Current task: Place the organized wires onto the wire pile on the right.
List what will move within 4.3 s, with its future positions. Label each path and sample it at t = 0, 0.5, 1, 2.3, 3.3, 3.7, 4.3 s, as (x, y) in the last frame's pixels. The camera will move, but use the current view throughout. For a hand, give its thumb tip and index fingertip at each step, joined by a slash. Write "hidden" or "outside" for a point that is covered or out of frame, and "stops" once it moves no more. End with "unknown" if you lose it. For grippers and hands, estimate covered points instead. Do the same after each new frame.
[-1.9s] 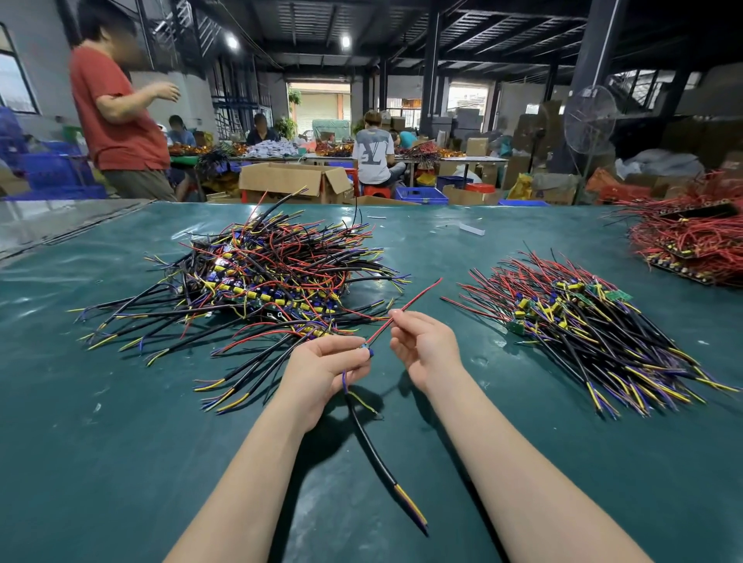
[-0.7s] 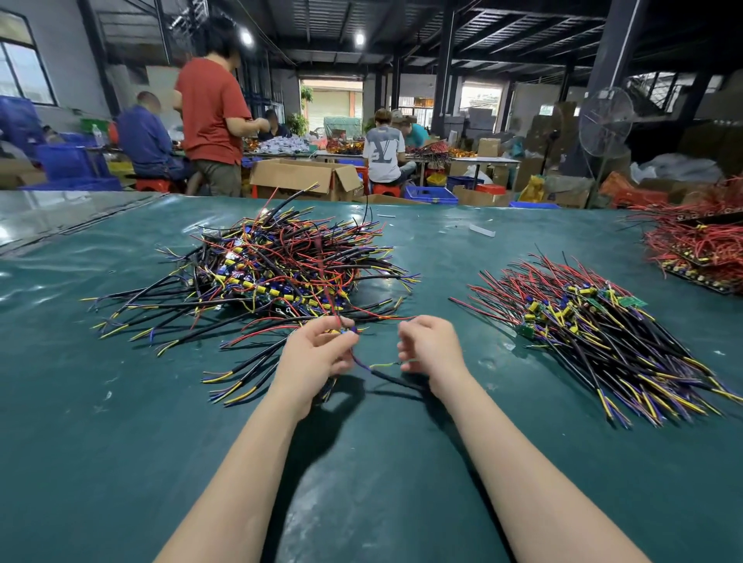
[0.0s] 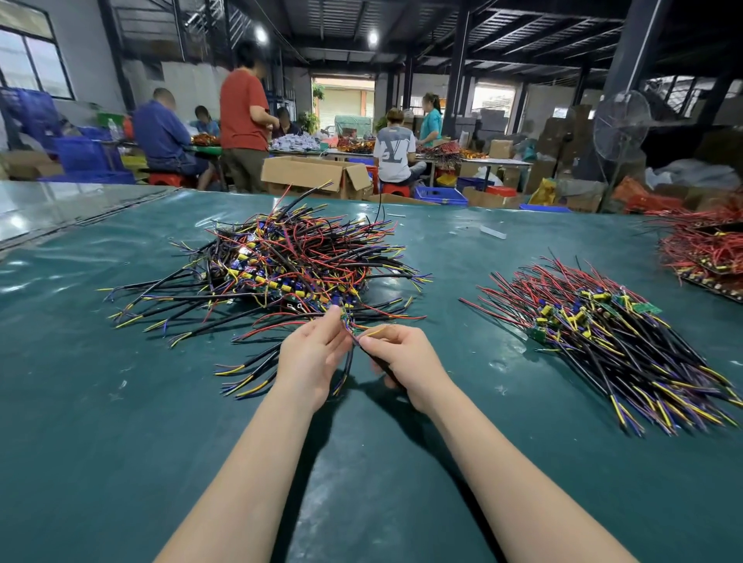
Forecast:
small circuit board with red and black wires: (342, 317) (336, 313) (342, 310) (340, 306) (334, 325) (321, 317) (312, 309)
left hand: (341, 308)/(342, 313) (343, 307)/(341, 309) (345, 297)/(344, 304) (355, 304)/(346, 300) (349, 324)/(338, 341) (339, 310)/(336, 321) (328, 304)/(331, 310)
right hand: (357, 340)/(355, 344) (356, 332)/(347, 324) (363, 316)/(375, 329) (362, 302)/(363, 316) (346, 358)/(352, 370) (344, 341)/(348, 351) (353, 359)/(357, 358)

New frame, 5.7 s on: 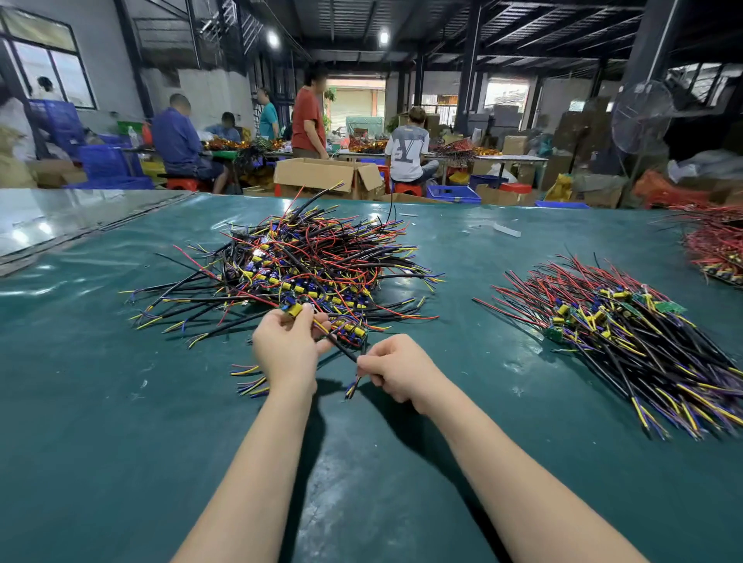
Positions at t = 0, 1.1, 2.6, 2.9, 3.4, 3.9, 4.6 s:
small circuit board with red and black wires: (295, 310) (243, 317) (252, 316) (246, 308) (268, 296) (244, 298) (233, 300)
left hand: (302, 302)/(303, 311) (254, 310)/(253, 318) (268, 312)/(267, 317) (263, 300)/(261, 307) (286, 285)/(284, 292) (258, 285)/(256, 295) (245, 287)/(244, 296)
right hand: (359, 364)/(362, 377) (361, 354)/(361, 367) (369, 380)/(374, 393) (365, 360)/(377, 390) (366, 359)/(353, 372) (357, 339)/(384, 366) (360, 340)/(390, 369)

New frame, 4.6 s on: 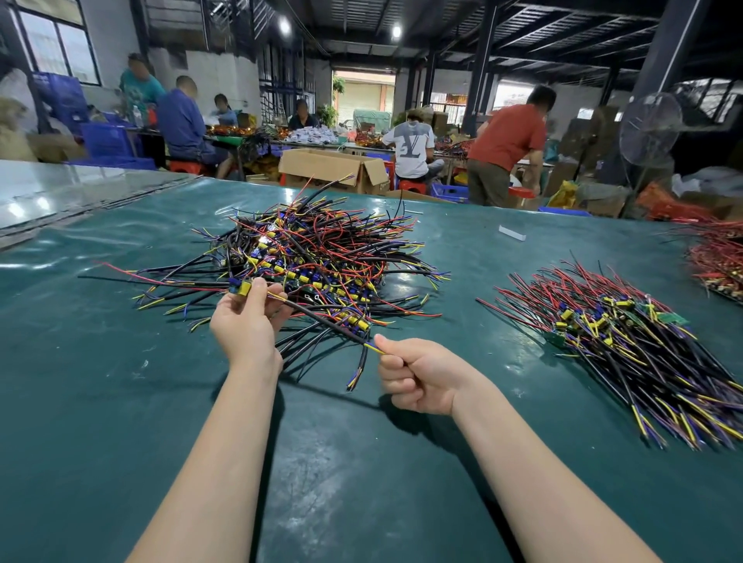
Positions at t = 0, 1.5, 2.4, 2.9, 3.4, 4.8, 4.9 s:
small circuit board with red and black wires: (244, 288) (395, 335) (396, 327) (383, 331) (390, 340) (370, 342) (365, 341)
left hand: (256, 276)/(255, 285) (393, 339)/(389, 355) (400, 336)/(392, 346) (391, 342)/(387, 331) (396, 332)/(397, 331) (378, 332)/(393, 330) (373, 331)/(389, 329)
right hand: (368, 335)/(399, 365) (393, 319)/(392, 327) (411, 314)/(410, 317) (398, 322)/(405, 326) (396, 329)/(400, 328) (417, 313)/(420, 316) (428, 309)/(424, 313)

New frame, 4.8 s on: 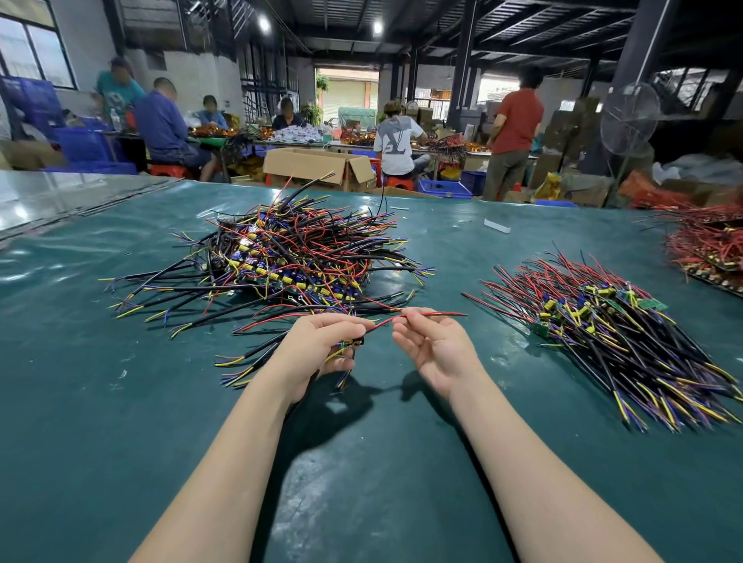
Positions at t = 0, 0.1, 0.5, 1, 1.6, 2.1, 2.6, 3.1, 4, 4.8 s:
small circuit board with red and black wires: (354, 340) (349, 339) (357, 343) (358, 355) (358, 356) (361, 339) (377, 366) (374, 348) (335, 324) (440, 280)
left hand: (363, 329)/(377, 327) (357, 329)/(373, 327) (365, 333)/(378, 331) (370, 342)/(379, 347) (368, 341)/(380, 343) (367, 324)/(374, 326) (386, 354)/(386, 356) (386, 334)/(395, 334) (314, 302)/(328, 313) (241, 300)/(261, 307)
right hand: (402, 310)/(404, 312) (412, 305)/(408, 309) (420, 303)/(420, 305) (454, 300)/(444, 311) (456, 303)/(457, 309) (362, 319)/(361, 325) (427, 310)/(424, 315) (503, 307)/(478, 308) (361, 342)/(356, 340) (454, 301)/(450, 301)

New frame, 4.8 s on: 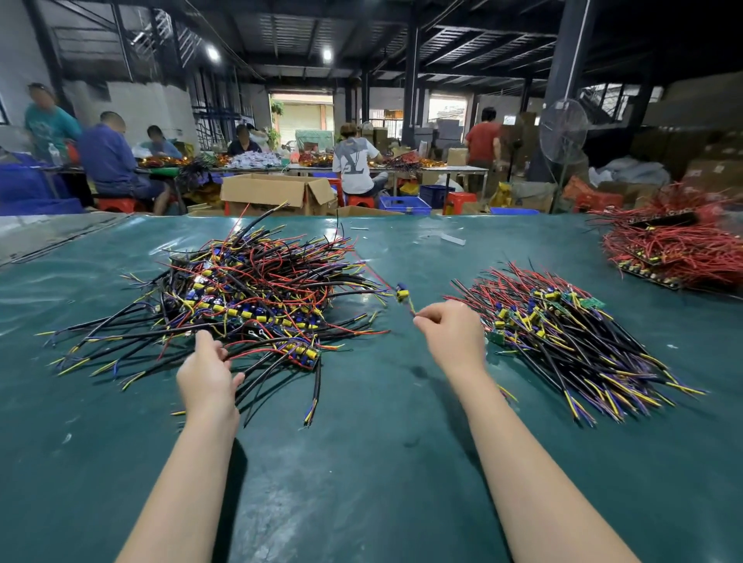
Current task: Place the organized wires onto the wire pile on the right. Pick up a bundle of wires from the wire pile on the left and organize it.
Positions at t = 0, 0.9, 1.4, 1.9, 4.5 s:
strip of wired circuit boards: (297, 349) (312, 343) (336, 344) (316, 333) (278, 353)
left hand: (202, 332)/(224, 337) (306, 356)/(297, 342) (334, 342)/(339, 350) (334, 340)/(345, 341) (280, 344)/(293, 343)
right hand: (417, 315)/(413, 315) (390, 336)/(380, 325) (346, 360)/(345, 349) (337, 344)/(334, 341) (362, 330)/(365, 323)

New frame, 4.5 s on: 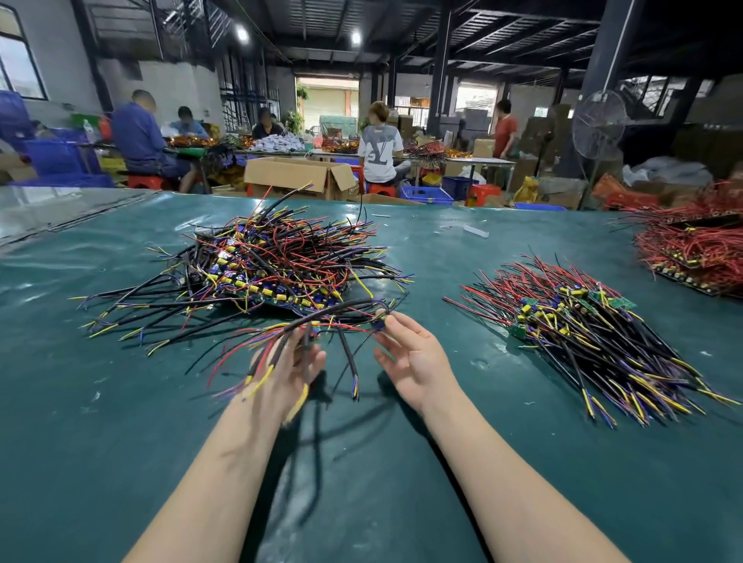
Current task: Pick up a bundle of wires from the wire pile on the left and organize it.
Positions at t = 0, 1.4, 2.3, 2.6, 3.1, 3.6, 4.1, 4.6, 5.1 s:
strip of wired circuit boards: (296, 338) (274, 347) stops
small circuit board with red and black wires: (380, 319) (390, 321) (356, 354) (359, 363) (349, 366) (347, 365) (344, 365) (354, 361) (350, 367)
left hand: (297, 329)/(311, 329) (372, 337)/(372, 333) (373, 342)/(371, 344) (374, 348)/(378, 350) (358, 362)/(369, 356) (358, 355)/(365, 358) (357, 346)/(367, 352) (365, 348)/(373, 354) (355, 354)/(363, 357)
right hand: (379, 319)/(383, 313) (386, 325)/(394, 320) (356, 345)/(355, 335) (354, 348)/(352, 345) (363, 343)/(371, 345) (364, 348)/(368, 333) (360, 342)/(361, 340) (365, 335)/(363, 335) (365, 337)/(372, 313)

